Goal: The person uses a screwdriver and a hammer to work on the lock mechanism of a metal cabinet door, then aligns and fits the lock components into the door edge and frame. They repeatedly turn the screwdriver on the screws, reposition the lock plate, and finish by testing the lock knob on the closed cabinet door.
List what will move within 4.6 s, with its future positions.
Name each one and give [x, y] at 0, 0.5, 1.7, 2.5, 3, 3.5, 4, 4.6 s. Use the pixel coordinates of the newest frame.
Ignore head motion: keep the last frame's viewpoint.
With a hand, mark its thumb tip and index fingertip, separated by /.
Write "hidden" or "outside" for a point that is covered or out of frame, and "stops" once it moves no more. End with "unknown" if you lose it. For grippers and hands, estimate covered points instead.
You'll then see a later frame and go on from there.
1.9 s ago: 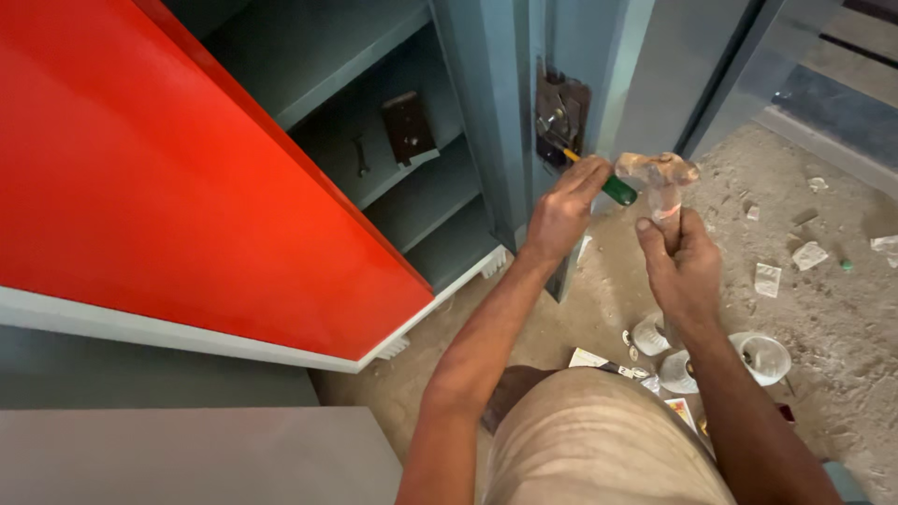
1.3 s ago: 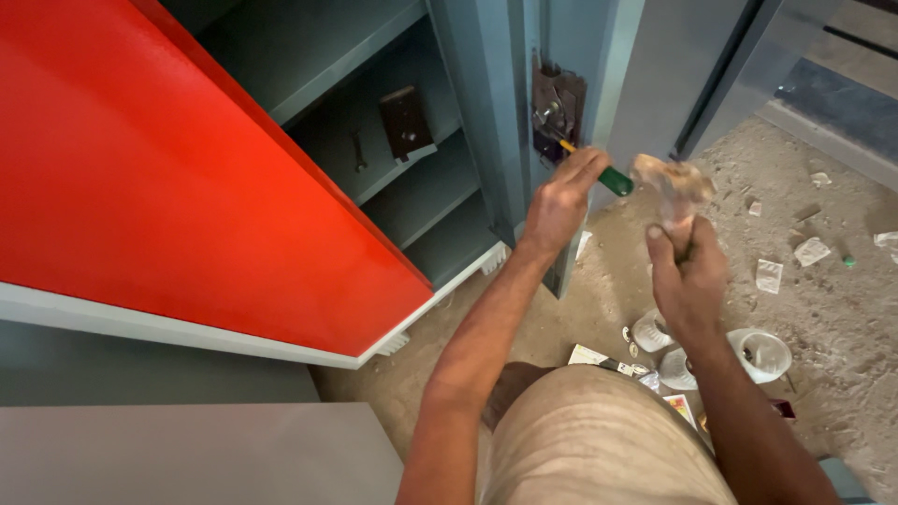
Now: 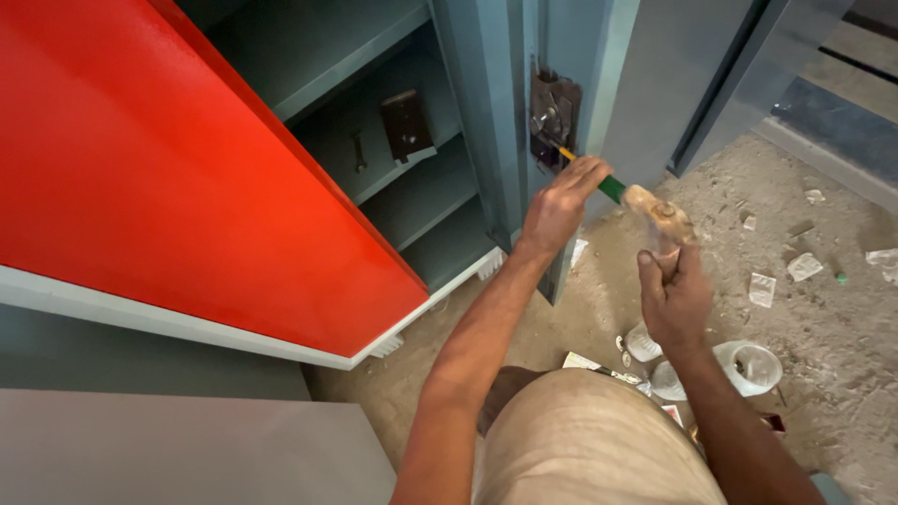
wooden-handled hammer: [662, 233] [658, 236] [678, 310] [674, 270] [676, 279] [618, 283] [540, 303] [495, 316]
green and yellow screwdriver: [589, 170] [585, 178] [575, 184] [573, 182] [570, 179] [496, 206] [490, 284] [456, 263]
floral metal cabinet door with handle: [556, 112] [556, 112] [556, 112] [556, 112] [556, 112] [556, 112] [556, 112] [525, 137]
left hand: [577, 188]/[604, 166] [580, 199]/[604, 179] [569, 196]/[587, 184] [568, 195]/[588, 180] [565, 193]/[584, 177] [502, 206]/[497, 193] [526, 289]/[488, 266] [476, 273]/[465, 252]
right hand: [643, 253]/[663, 263] [641, 260]/[658, 249] [651, 285]/[641, 282] [649, 286]/[645, 293] [650, 282]/[647, 286] [611, 313]/[620, 315] [556, 329]/[554, 303] [565, 205]/[555, 200]

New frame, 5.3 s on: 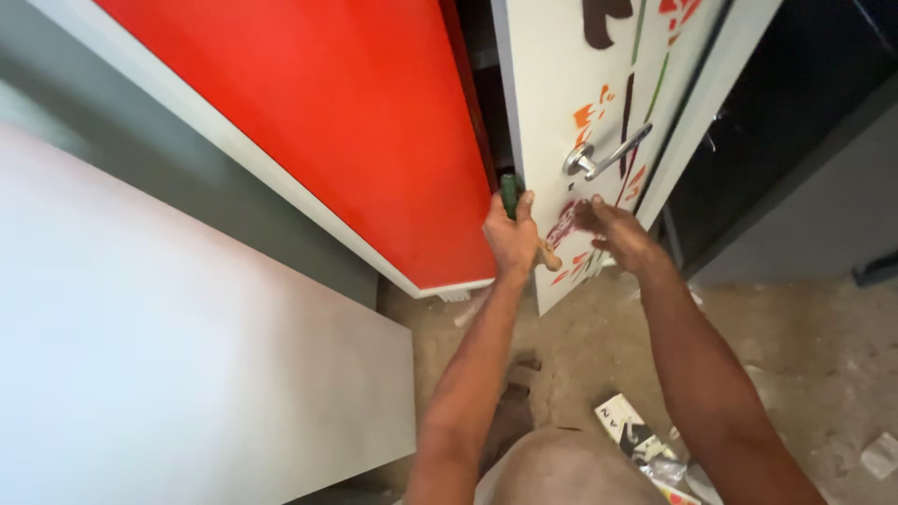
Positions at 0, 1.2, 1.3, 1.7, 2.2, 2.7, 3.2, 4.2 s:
wooden-handled hammer: [530, 262] [511, 267] [512, 267] [553, 306] [635, 334] [628, 336] [534, 275] [575, 300]
green and yellow screwdriver: [509, 201] [502, 201] [503, 202] [564, 254] [711, 279] [685, 275] [517, 220] [578, 241]
floral metal cabinet door with handle: [596, 133] [589, 127] [585, 126] [636, 138] [740, 164] [725, 159] [598, 105] [634, 127]
small metal key: hidden [574, 199] [572, 199] [631, 223] hidden hidden hidden [632, 206]
left hand: [530, 193]/[521, 194] [521, 197]/[514, 194] [521, 199]/[513, 194] [593, 252]/[572, 240] [718, 278]/[707, 261] [699, 270]/[693, 253] [532, 214]/[518, 202] [601, 237]/[580, 223]
right hand: [589, 193]/[571, 207] [572, 185]/[575, 200] [571, 195]/[573, 213] [632, 210]/[631, 223] [731, 221]/[721, 223] [752, 162]/[752, 156] [609, 163]/[629, 167] [640, 195]/[625, 216]

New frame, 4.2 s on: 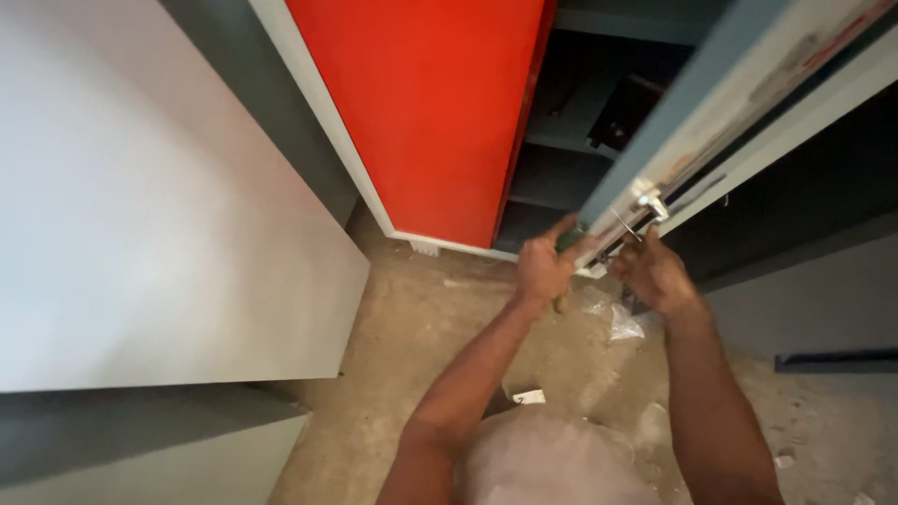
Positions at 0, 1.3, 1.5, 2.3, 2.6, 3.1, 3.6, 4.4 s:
wooden-handled hammer: [540, 295] [656, 379] [633, 388] [588, 423] [659, 474] [710, 445] [706, 425] [661, 371]
green and yellow screwdriver: [567, 241] [686, 317] [630, 313] [605, 315] [616, 408] [675, 371] [673, 356] [675, 318]
floral metal cabinet door with handle: [673, 154] [781, 248] stops
left hand: [590, 246]/[575, 225] [681, 326]/[693, 302] [657, 305]/[650, 324] [620, 331]/[619, 325] [605, 398]/[625, 406] [664, 317]/[679, 294] [675, 300]/[682, 251] [677, 288]/[700, 255]
right hand: [640, 221]/[617, 236] [758, 388]/[725, 344] [684, 403]/[628, 351] [559, 410]/[581, 419] [604, 430]/[614, 436] [663, 410]/[671, 419] [666, 393]/[672, 400] [640, 371]/[661, 384]

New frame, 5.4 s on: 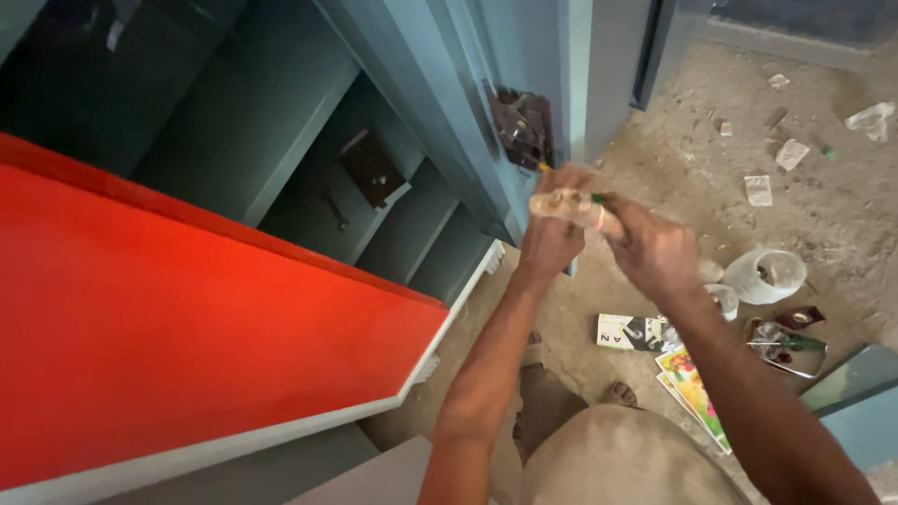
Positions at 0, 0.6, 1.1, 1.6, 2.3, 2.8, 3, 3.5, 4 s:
wooden-handled hammer: [585, 212] [681, 179] [651, 212] [647, 220] [630, 220] [634, 222] [636, 224] [730, 241] [703, 218]
green and yellow screwdriver: [572, 187] [577, 166] [567, 171] [563, 174] [551, 177] [559, 177] [559, 175] [555, 172] [573, 182]
left hand: [581, 210]/[589, 182] [570, 182]/[593, 157] [562, 183]/[581, 161] [562, 185]/[581, 165] [560, 198]/[580, 175] [561, 189]/[581, 169] [560, 189]/[579, 171] [557, 185]/[570, 162] [569, 199]/[592, 176]
right hand: [602, 230]/[604, 197] [666, 218]/[663, 210] [639, 249]/[645, 227] [635, 247]/[641, 225] [623, 253]/[638, 221] [625, 255]/[644, 220] [628, 258]/[644, 228] [688, 260]/[691, 251] [677, 255]/[687, 246]

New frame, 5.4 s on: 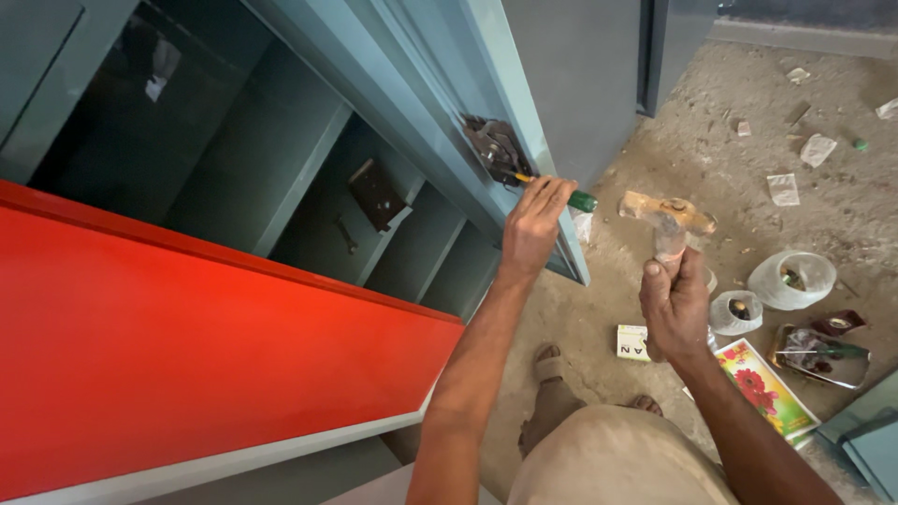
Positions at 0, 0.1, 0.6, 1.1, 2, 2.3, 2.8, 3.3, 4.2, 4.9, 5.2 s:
wooden-handled hammer: [669, 233] [666, 231] [647, 210] [640, 209] [473, 291] [438, 315] [406, 322] [416, 324] [570, 255] [494, 315] [416, 311]
green and yellow screwdriver: [556, 191] [555, 189] [554, 183] [547, 182] [466, 280] [422, 302] [373, 311] [390, 310] [556, 233] [460, 303] [387, 308]
floral metal cabinet door with handle: [484, 130] [484, 130] [484, 130] [484, 130] [486, 136] [409, 182] [367, 212] [379, 210] [475, 155] [406, 183] [364, 196]
small metal key: hidden hidden hidden hidden hidden [487, 221] [429, 253] [443, 251] hidden hidden hidden
left hand: [555, 204]/[570, 182] [555, 202]/[570, 181] [555, 198]/[570, 173] [547, 197]/[560, 173] [475, 289]/[466, 261] [447, 317]/[425, 283] [399, 318]/[397, 301] [417, 325]/[412, 301] [587, 263]/[560, 205] [503, 313]/[489, 288] [429, 309]/[376, 282]
right hand: [651, 266]/[659, 255] [647, 267]/[655, 257] [635, 249]/[639, 235] [629, 268]/[642, 262] [563, 161]/[553, 151] [515, 219]/[506, 219] [423, 248]/[430, 260] [447, 243]/[448, 256] [521, 116]/[539, 115] [506, 210]/[484, 179] [439, 240]/[430, 210]

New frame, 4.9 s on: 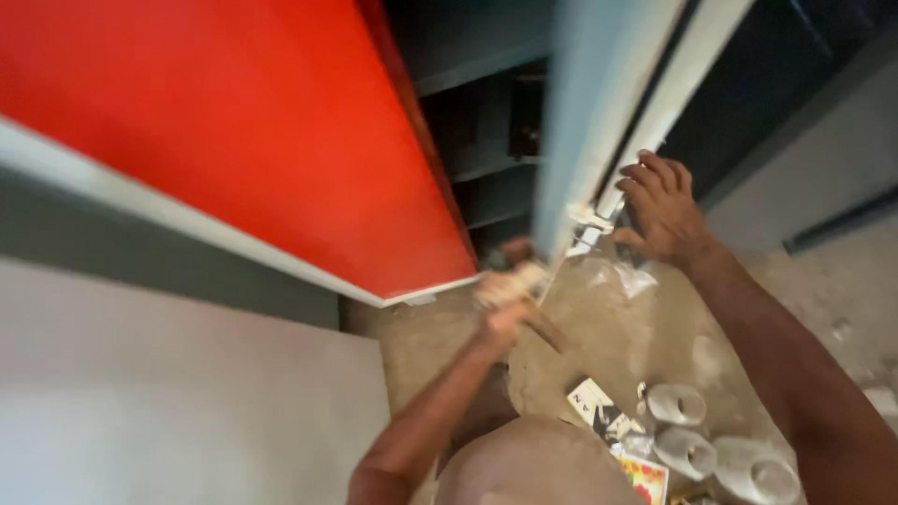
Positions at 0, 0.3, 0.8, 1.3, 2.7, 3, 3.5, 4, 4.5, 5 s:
wooden-handled hammer: [518, 297] [471, 245] [459, 231] [488, 243] [496, 214] [493, 216] [459, 214] [429, 191] stops
green and yellow screwdriver: [500, 262] [451, 221] [431, 203] [464, 224] [465, 205] [464, 198] [426, 192] [398, 167] [398, 163] [398, 159]
floral metal cabinet door with handle: [596, 147] [554, 128] [539, 134] [563, 121] [550, 105] [539, 110] [526, 97] [523, 127] [522, 127] [516, 115]
left hand: [526, 302]/[535, 274] [483, 254]/[460, 191] [466, 232]/[465, 201] [497, 247]/[466, 192] [503, 212]/[447, 175] [507, 216]/[449, 178] [464, 213]/[449, 192] [439, 188]/[422, 171] [430, 181]/[422, 174] [437, 179]/[425, 165]
right hand: [613, 227]/[623, 185] [539, 202]/[556, 169] [502, 199]/[535, 181] [553, 203]/[562, 196] [537, 173]/[571, 171] [535, 179]/[555, 194] [500, 170]/[518, 194] [480, 150]/[499, 173] [476, 146]/[500, 168] [482, 140]/[501, 172]

